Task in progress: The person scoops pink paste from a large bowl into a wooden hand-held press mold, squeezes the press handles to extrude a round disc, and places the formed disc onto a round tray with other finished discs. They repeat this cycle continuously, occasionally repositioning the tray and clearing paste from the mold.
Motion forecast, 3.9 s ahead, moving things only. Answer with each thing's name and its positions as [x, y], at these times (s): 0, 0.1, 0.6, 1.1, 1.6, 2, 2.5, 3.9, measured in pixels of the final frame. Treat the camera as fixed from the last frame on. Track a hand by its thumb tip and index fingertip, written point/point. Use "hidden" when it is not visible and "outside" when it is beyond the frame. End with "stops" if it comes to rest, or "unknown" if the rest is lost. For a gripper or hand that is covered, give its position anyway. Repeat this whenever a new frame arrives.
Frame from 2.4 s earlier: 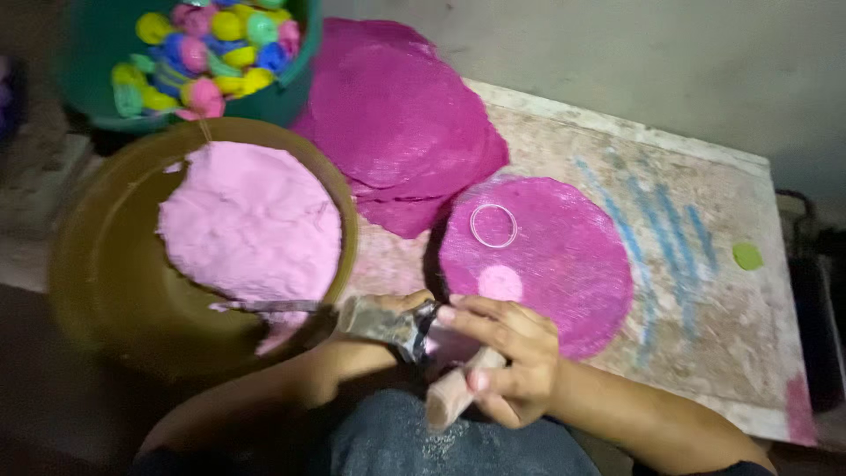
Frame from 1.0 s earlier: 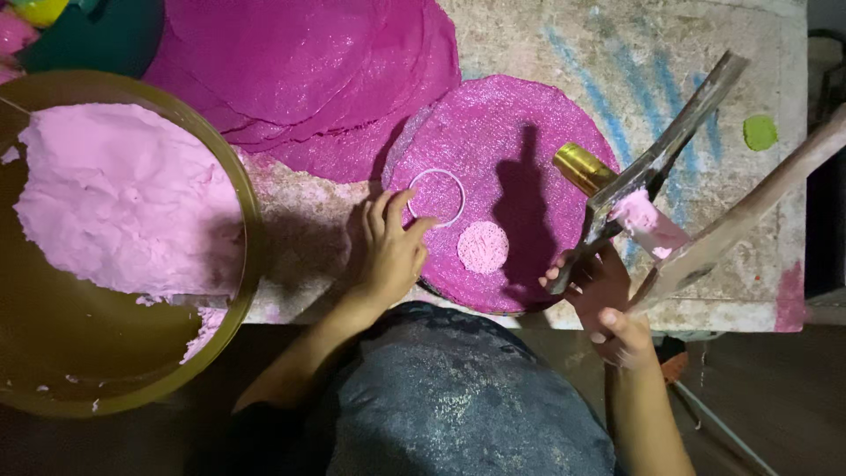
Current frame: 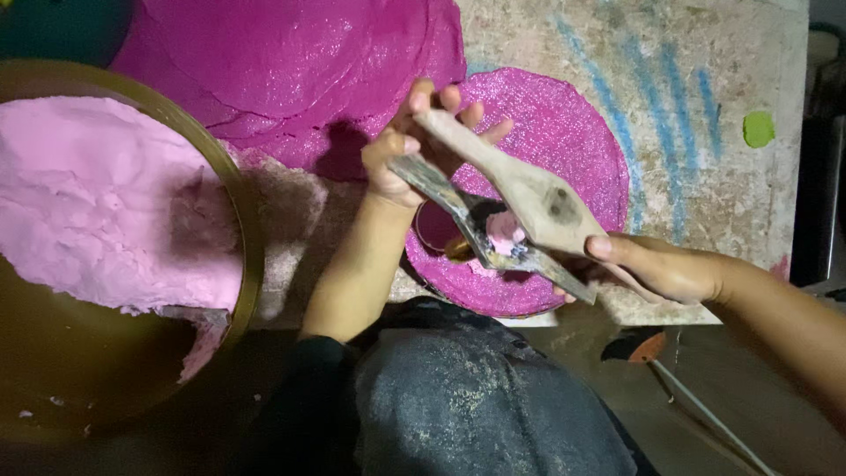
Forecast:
wooden press mold with brass barrel: [518, 225] [504, 213] [498, 223] [462, 231] [469, 211] [464, 230] [470, 226] [698, 273]
white plastic ring: [436, 227] [436, 227] [436, 227] [436, 227] [436, 227] [436, 227] [436, 227] [457, 210]
left hand: [409, 143]/[417, 115] [391, 126]/[411, 101] [376, 145]/[390, 116] [328, 132]/[356, 130] [363, 107]/[381, 109] [360, 132]/[379, 135] [357, 122]/[388, 132] [433, 248]/[448, 214]
right hand: [595, 239]/[556, 251] [575, 238]/[550, 261] [563, 239]/[552, 257] [516, 250]/[513, 283] [516, 245]/[508, 237] [510, 250]/[523, 285] [513, 250]/[513, 254] [719, 361]/[663, 287]

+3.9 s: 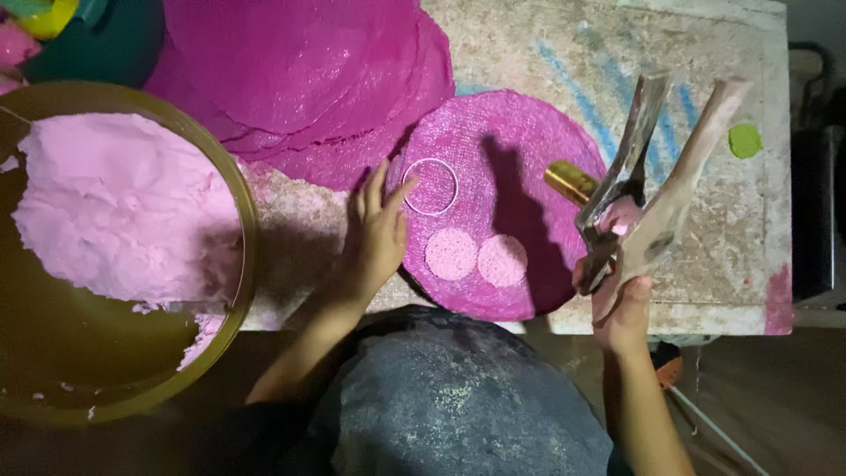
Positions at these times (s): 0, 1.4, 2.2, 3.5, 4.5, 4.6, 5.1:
wooden press mold with brass barrel: [632, 212] [441, 194] [443, 187] [644, 230] [116, 475] [36, 423] outside
white plastic ring: [430, 186] [415, 215] [415, 215] [445, 179] [437, 127] stops
left hand: [401, 212]/[410, 176] [313, 117]/[351, 137] [327, 107]/[358, 130] [438, 219]/[450, 139] [109, 416]/[143, 395] [12, 413]/[61, 391] outside
right hand: [650, 286]/[610, 235] [472, 209]/[487, 227] [472, 204]/[489, 210] [654, 295]/[610, 260] outside/[188, 453] outside/[118, 416] [59, 300]/[50, 270]

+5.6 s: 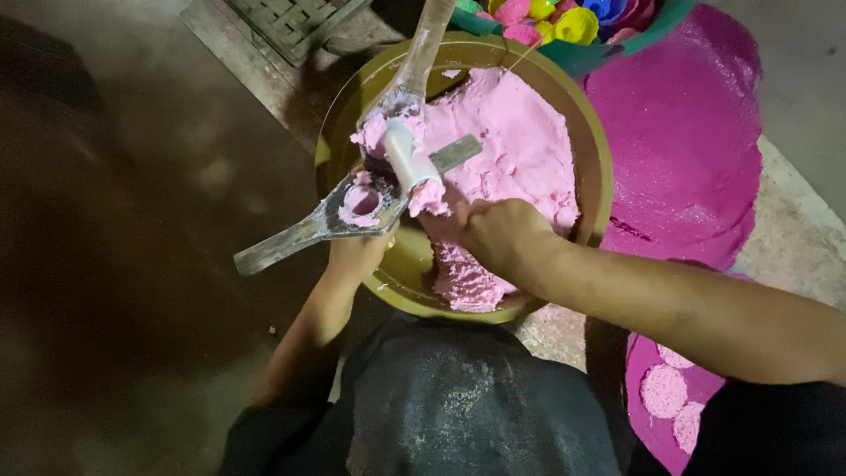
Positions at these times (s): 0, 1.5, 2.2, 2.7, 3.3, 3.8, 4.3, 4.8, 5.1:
wooden press mold with brass barrel: [381, 185] [420, 210] [421, 179] [440, 203] [430, 197] [425, 187] [448, 197] [402, 147] [439, 157]
flat metal spatula: [443, 233] [508, 238] [501, 238] [516, 225] [503, 212] [509, 227] [487, 215] [463, 238] [484, 212]
left hand: [396, 214]/[390, 210] [438, 241]/[441, 218] [431, 217]/[429, 202] [466, 235]/[470, 199] [443, 200]/[431, 149] [443, 209]/[425, 157] [434, 210]/[458, 147] [424, 169]/[401, 104] [460, 179]/[401, 98]
right hand: [489, 240]/[480, 214] [607, 287]/[576, 255] [606, 282]/[565, 232] [624, 269]/[580, 231] [633, 279]/[603, 241] [618, 284]/[583, 243] [537, 268]/[509, 218] [502, 289]/[483, 241] [516, 250]/[502, 205]

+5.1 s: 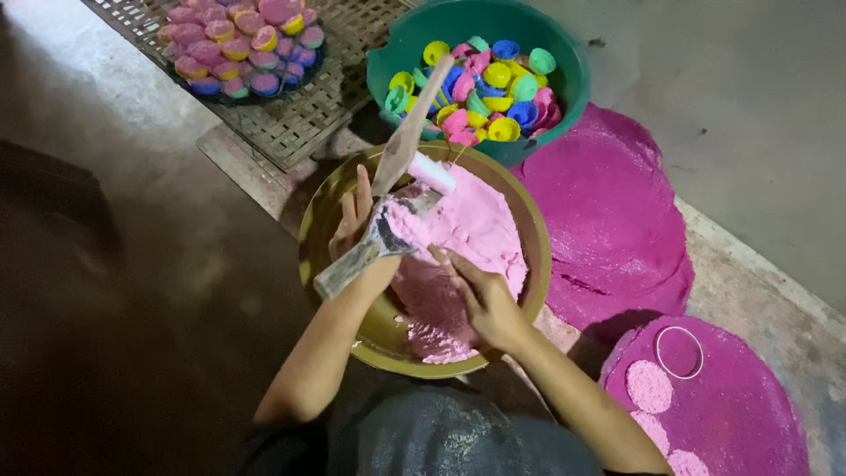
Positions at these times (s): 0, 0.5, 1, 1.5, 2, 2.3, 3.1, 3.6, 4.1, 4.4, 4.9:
wooden press mold with brass barrel: [391, 214] [384, 248] [390, 227] [413, 220] [333, 214] [446, 277] [692, 445] outside outside outside [807, 475]
white plastic ring: [679, 352] [679, 352] [679, 352] [679, 352] [679, 352] [679, 352] [679, 352] [679, 352] [679, 352] [626, 389] [669, 394]
round magenta mesh tray: [703, 407] [703, 407] [703, 407] [703, 407] [703, 407] [703, 407] [703, 407] [714, 442] [722, 422] stops
flat metal spatula: [430, 254] [493, 205] [463, 232] [442, 249] [420, 266] [430, 282] [458, 325] stops
left hand: [408, 229]/[362, 176] [372, 288]/[387, 275] [410, 261]/[409, 247] [432, 264]/[436, 258] [368, 245]/[361, 224] [444, 319]/[464, 298] [672, 467]/[664, 448] [724, 352]/[717, 326] [657, 430]/[639, 373] [640, 419]/[668, 353] [722, 427]/[722, 359]
right hand: [456, 279]/[442, 246] [530, 230]/[510, 195] [487, 260]/[476, 233] [457, 270]/[459, 241] [455, 298]/[441, 279] [529, 273]/[558, 201] outside/[845, 467] outside outside outside outside

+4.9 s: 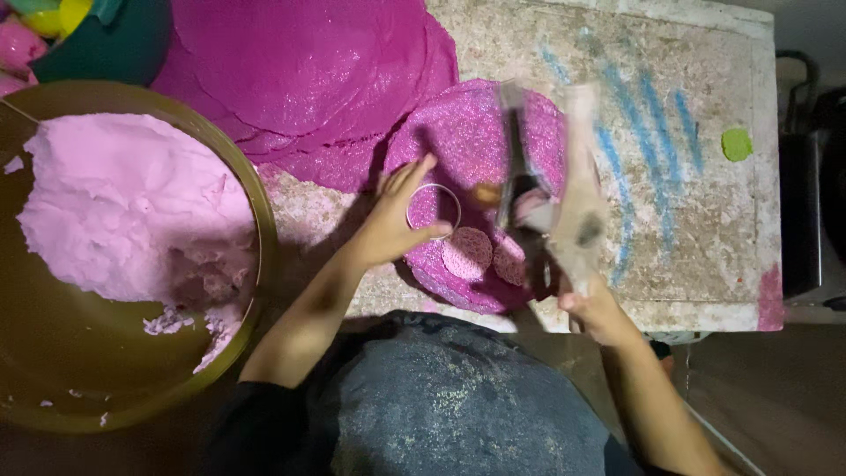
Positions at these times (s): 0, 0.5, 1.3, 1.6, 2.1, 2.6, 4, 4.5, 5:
wooden press mold with brass barrel: [549, 212] [484, 201] [448, 178] [450, 161] [456, 168] [445, 161] [645, 220] [637, 218] [611, 216]
white plastic ring: [434, 212] [422, 207] [422, 207] [422, 207] [422, 207] [422, 207] [451, 165] [442, 192] [443, 201]
left hand: [459, 229]/[439, 156] [374, 145]/[396, 109] [340, 104]/[367, 102] [341, 69]/[369, 74] [359, 84]/[377, 86] [349, 66]/[378, 70] [451, 202]/[447, 112] [400, 222]/[397, 185] [426, 234]/[429, 215]
right hand: [560, 296]/[548, 236] [563, 218]/[528, 236] [497, 199]/[516, 247] [490, 192]/[507, 220] [495, 194]/[500, 224] [485, 193]/[483, 189] [662, 285]/[619, 240] [651, 283]/[613, 240] [633, 287]/[589, 239]

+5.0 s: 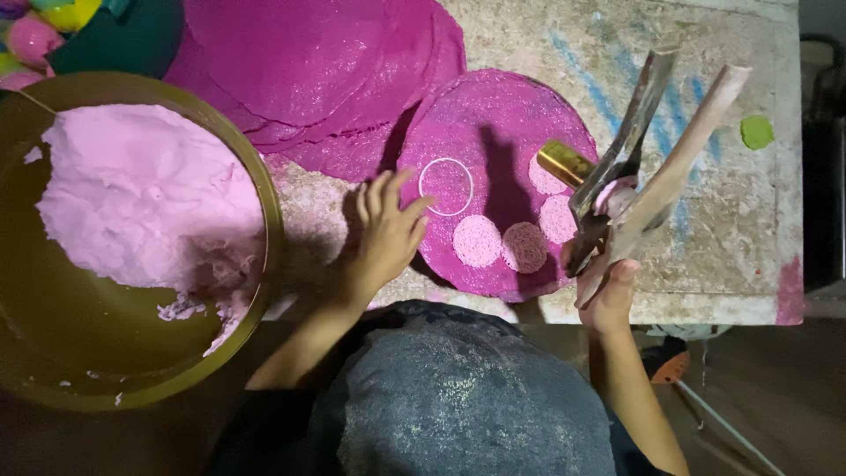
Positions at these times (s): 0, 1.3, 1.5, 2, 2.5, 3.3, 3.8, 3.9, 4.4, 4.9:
wooden press mold with brass barrel: [615, 198] [419, 163] [416, 172] [415, 154] [426, 151] [505, 137] [566, 161] [571, 164] [488, 252] [354, 378]
white plastic ring: [446, 186] [416, 194] [416, 194] [416, 194] [416, 194] [416, 194] [421, 193] [425, 189] [480, 185] [480, 185]
left hand: [429, 220]/[432, 201] [277, 96]/[322, 111] [285, 109]/[326, 126] [289, 83]/[326, 107] [313, 89]/[340, 109] [421, 226]/[409, 156] [422, 226]/[418, 157] [428, 224]/[418, 153] [484, 257]/[522, 218] [343, 351]/[365, 326]
right hand: [635, 270]/[592, 224] [467, 176]/[475, 189] [457, 182]/[472, 198] [455, 174]/[469, 168] [463, 167]/[481, 173] [557, 188]/[519, 173] [593, 213]/[557, 210] [600, 216]/[564, 217] [544, 311]/[561, 268] [391, 399]/[404, 343]

